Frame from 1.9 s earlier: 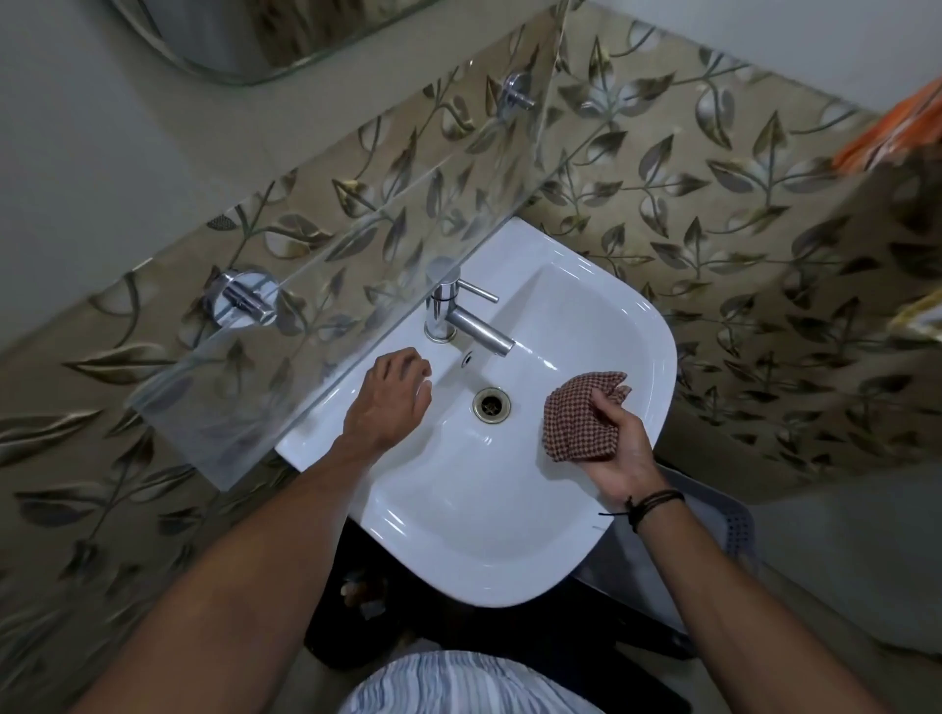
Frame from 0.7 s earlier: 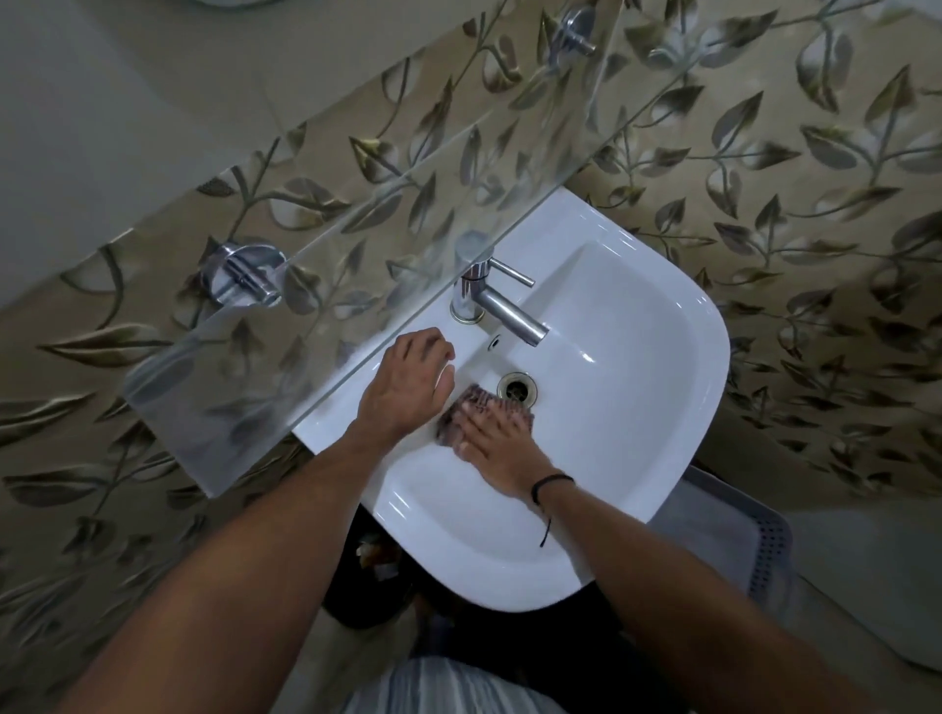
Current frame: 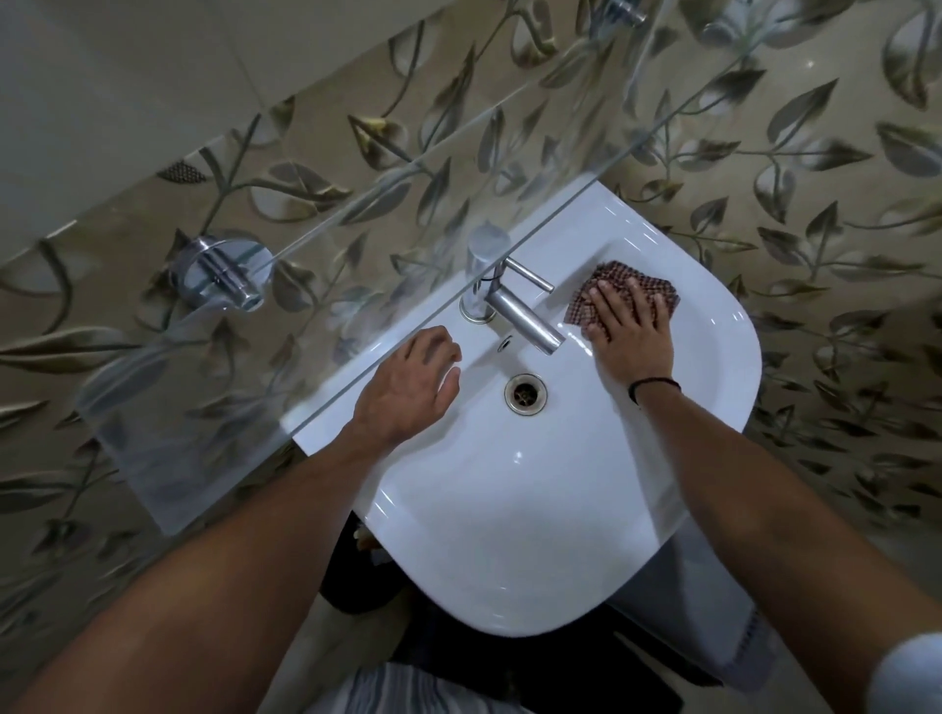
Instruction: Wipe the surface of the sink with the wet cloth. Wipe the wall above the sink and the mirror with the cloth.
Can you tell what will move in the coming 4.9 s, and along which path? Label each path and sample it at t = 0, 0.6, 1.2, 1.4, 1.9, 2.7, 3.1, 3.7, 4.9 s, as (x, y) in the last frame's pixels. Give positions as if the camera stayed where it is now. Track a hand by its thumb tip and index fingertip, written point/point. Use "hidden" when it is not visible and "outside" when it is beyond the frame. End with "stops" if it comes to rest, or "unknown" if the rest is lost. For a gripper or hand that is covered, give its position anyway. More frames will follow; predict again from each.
red and white checkered cloth: (621, 290) (608, 407) (450, 515) (494, 509) (657, 400) (512, 169) (591, 97) (630, 59) (644, 38)
left hand: (451, 369)/(450, 357) (450, 369)/(450, 360) (453, 370)/(454, 364) (446, 400)/(459, 380) (516, 407)/(540, 400) (463, 254)/(413, 165) (488, 243)/(462, 143) (541, 213)/(522, 113) (588, 165)/(562, 78)
right hand: (597, 332)/(600, 301) (581, 446)/(580, 416) (469, 533)/(458, 527) (503, 502)/(493, 504) (701, 352)/(665, 343) (479, 206)/(462, 169) (570, 105)/(564, 53) (604, 68)/(603, 18) (630, 39)/outside

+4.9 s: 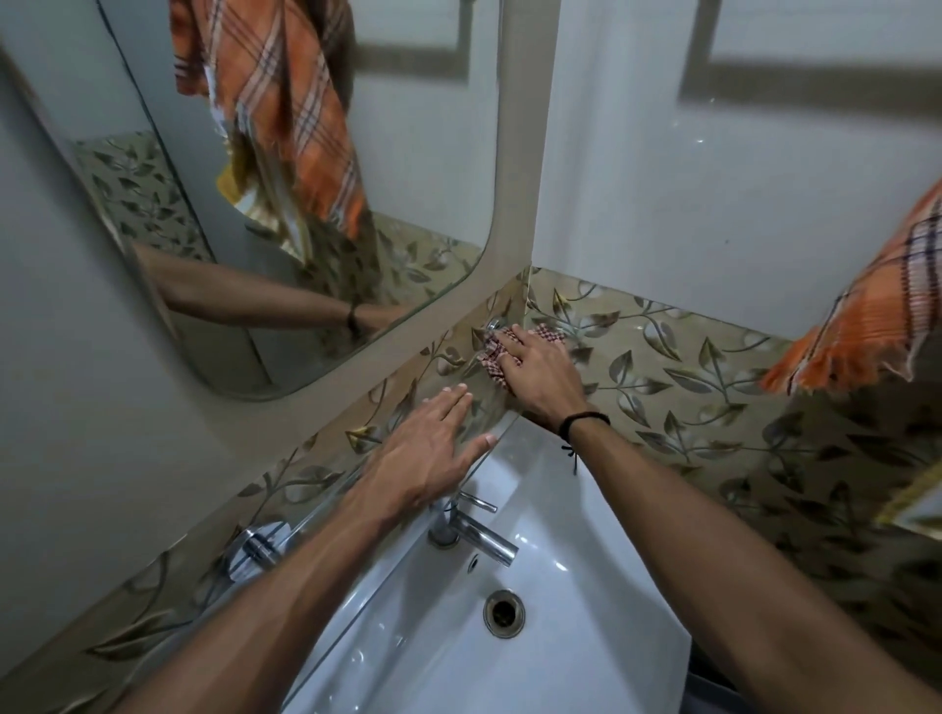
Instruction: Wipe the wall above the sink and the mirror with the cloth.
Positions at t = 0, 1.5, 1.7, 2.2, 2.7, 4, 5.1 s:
red and white checkered cloth: (512, 350) (532, 336) (538, 334) (538, 333) (539, 361) (548, 344) (551, 345)
right hand: (504, 354)/(498, 330) (517, 342)/(521, 320) (524, 337)/(526, 316) (522, 332)/(519, 314) (539, 365)/(577, 350) (560, 325)/(541, 322) (558, 333)/(550, 333)

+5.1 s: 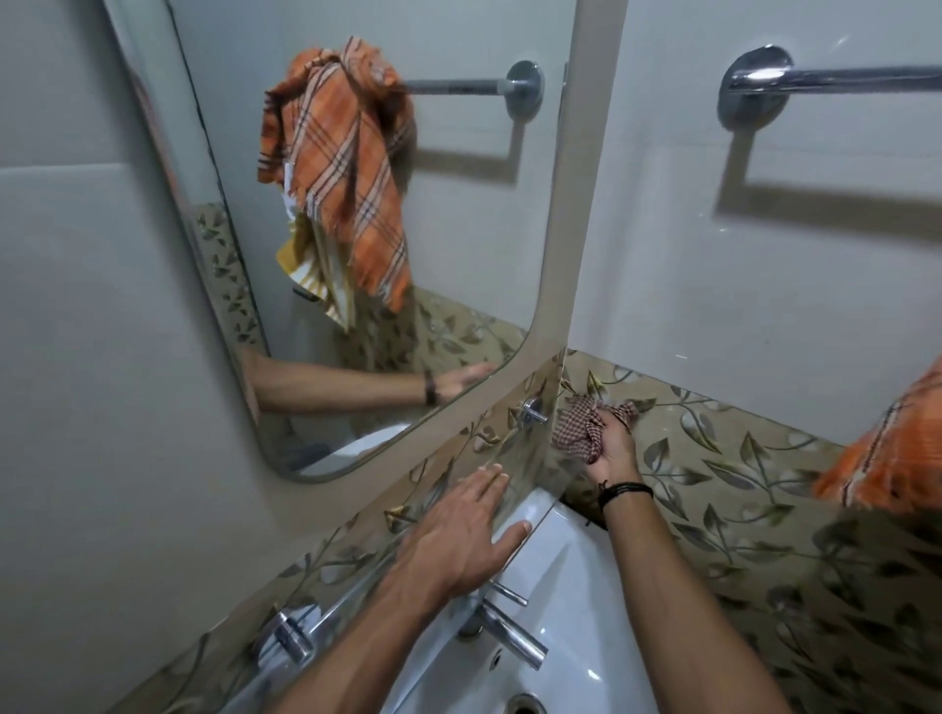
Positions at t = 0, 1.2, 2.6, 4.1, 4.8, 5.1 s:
red and white checkered cloth: (584, 427) (562, 462) (519, 519) (467, 575) (504, 538) (566, 459)
left hand: (528, 517)/(506, 460) (505, 509)/(505, 466) (499, 502)/(498, 467) (433, 569)/(435, 516) stops
right hand: (592, 416)/(583, 414) (571, 442)/(572, 452) (510, 499)/(502, 497) (478, 552)/(447, 535) (508, 503)/(505, 506) (570, 438)/(570, 449)

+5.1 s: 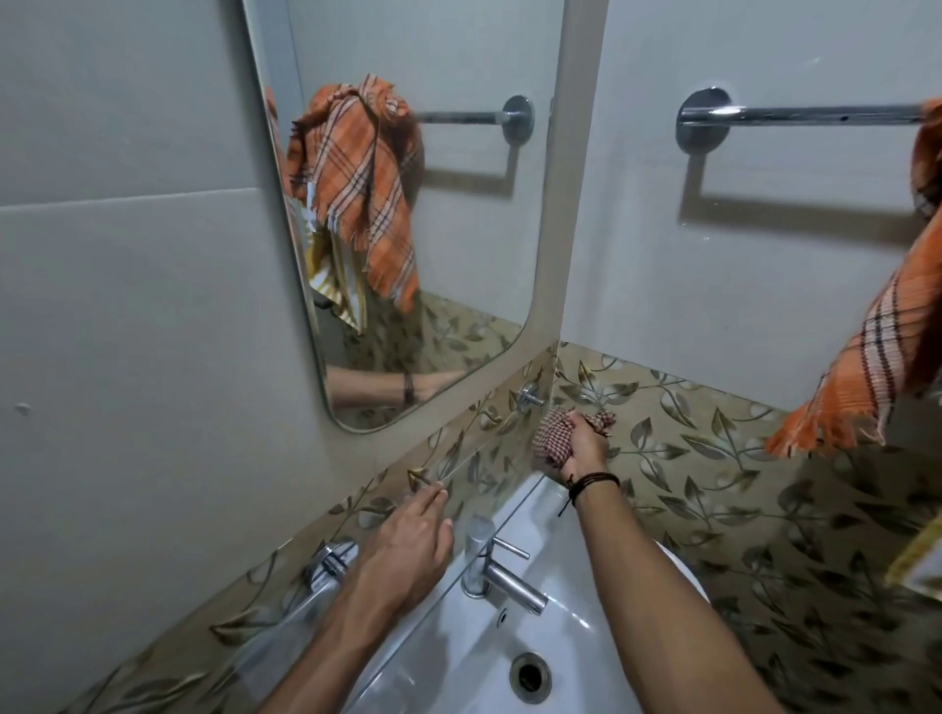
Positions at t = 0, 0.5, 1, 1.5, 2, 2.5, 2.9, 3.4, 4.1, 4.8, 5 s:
red and white checkered cloth: (561, 436) (486, 531) (533, 471) (479, 533) (444, 569) (509, 487) (421, 611) (457, 537) (422, 588) (439, 558) (403, 618)
left hand: (448, 511)/(444, 476) (424, 515)/(433, 494) (389, 587)/(396, 564) (385, 570)/(391, 526) (379, 586)/(386, 553) (374, 588)/(382, 560) (358, 592)/(369, 577) (362, 595)/(370, 580) (364, 593)/(374, 577) (350, 586)/(364, 582) (344, 584)/(362, 573)
right hand: (563, 416)/(564, 427) (489, 502)/(483, 507) (521, 453)/(527, 455) (468, 504)/(475, 503) (445, 543)/(448, 540) (510, 469)/(517, 471) (424, 576)/(425, 568) (495, 520)/(463, 503) (465, 554)/(399, 551) (472, 535)/(431, 525) (429, 572)/(359, 573)

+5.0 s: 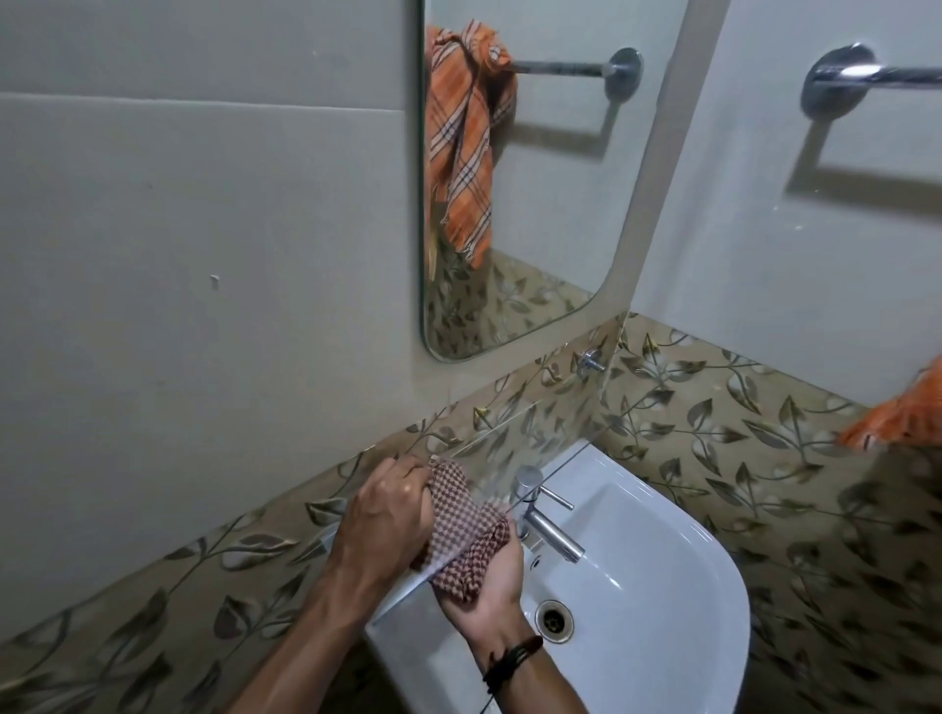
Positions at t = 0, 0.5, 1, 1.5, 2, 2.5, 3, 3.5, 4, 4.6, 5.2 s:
red and white checkered cloth: (462, 531) (468, 562) (464, 557) (560, 426) (492, 473) (499, 474) (516, 462) (479, 493) (480, 502) (484, 503) (433, 523)
left hand: (416, 491)/(428, 488) (421, 491)/(423, 500) (420, 492)/(424, 499) (393, 494)/(416, 491) (384, 518)/(403, 506) (382, 517)/(409, 509) (381, 518)/(405, 509) (385, 520)/(403, 507) (376, 534)/(392, 512) (366, 547)/(375, 520) (326, 588)/(322, 536)
right hand: (488, 497)/(426, 487) (515, 512)/(443, 514) (539, 506)/(452, 499) (523, 412)/(527, 438) (464, 462)/(455, 439) (473, 474)/(463, 449) (486, 453)/(483, 425) (447, 492)/(433, 465) (457, 511)/(436, 484) (457, 511)/(442, 482) (396, 536)/(376, 496)

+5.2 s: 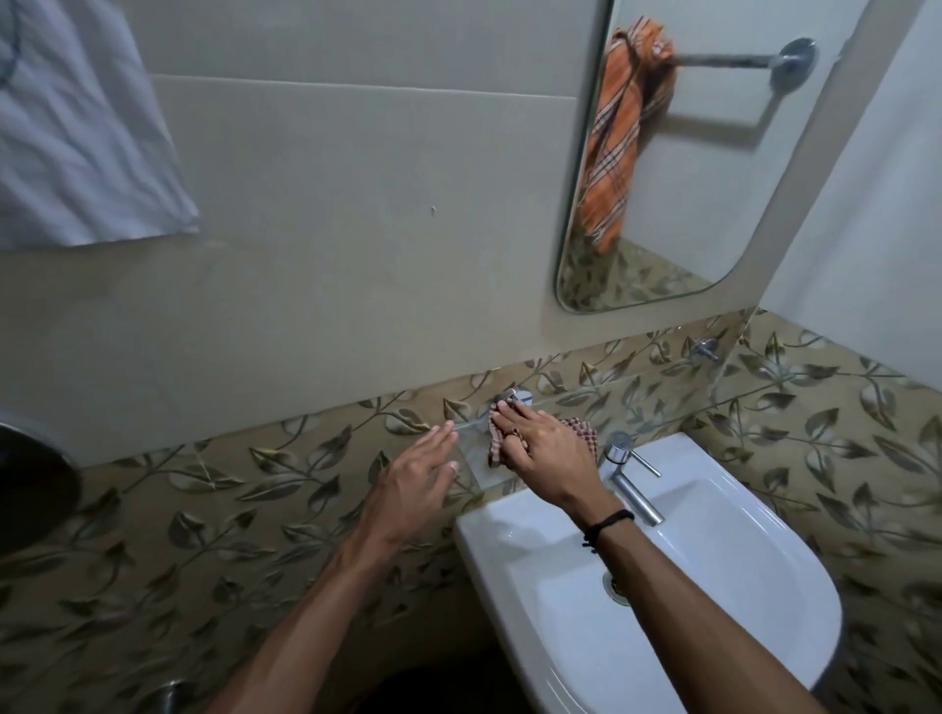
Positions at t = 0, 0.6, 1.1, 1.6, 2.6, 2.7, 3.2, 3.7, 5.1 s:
red and white checkered cloth: (537, 436) (505, 458) (503, 446) (508, 477) (507, 460) (489, 478) (488, 491) (517, 468) (573, 446)
left hand: (451, 461)/(452, 426) (401, 464)/(422, 432) (410, 448)/(436, 413) (393, 448)/(424, 412) (428, 347)/(454, 304) stops
right hand: (509, 434)/(494, 409) (484, 459)/(462, 433) (471, 441)/(458, 413) (488, 484)/(486, 471) (532, 452)/(498, 434) (516, 461)/(479, 448) (517, 462)/(473, 456) (538, 453)/(503, 435) (588, 414)/(578, 427)

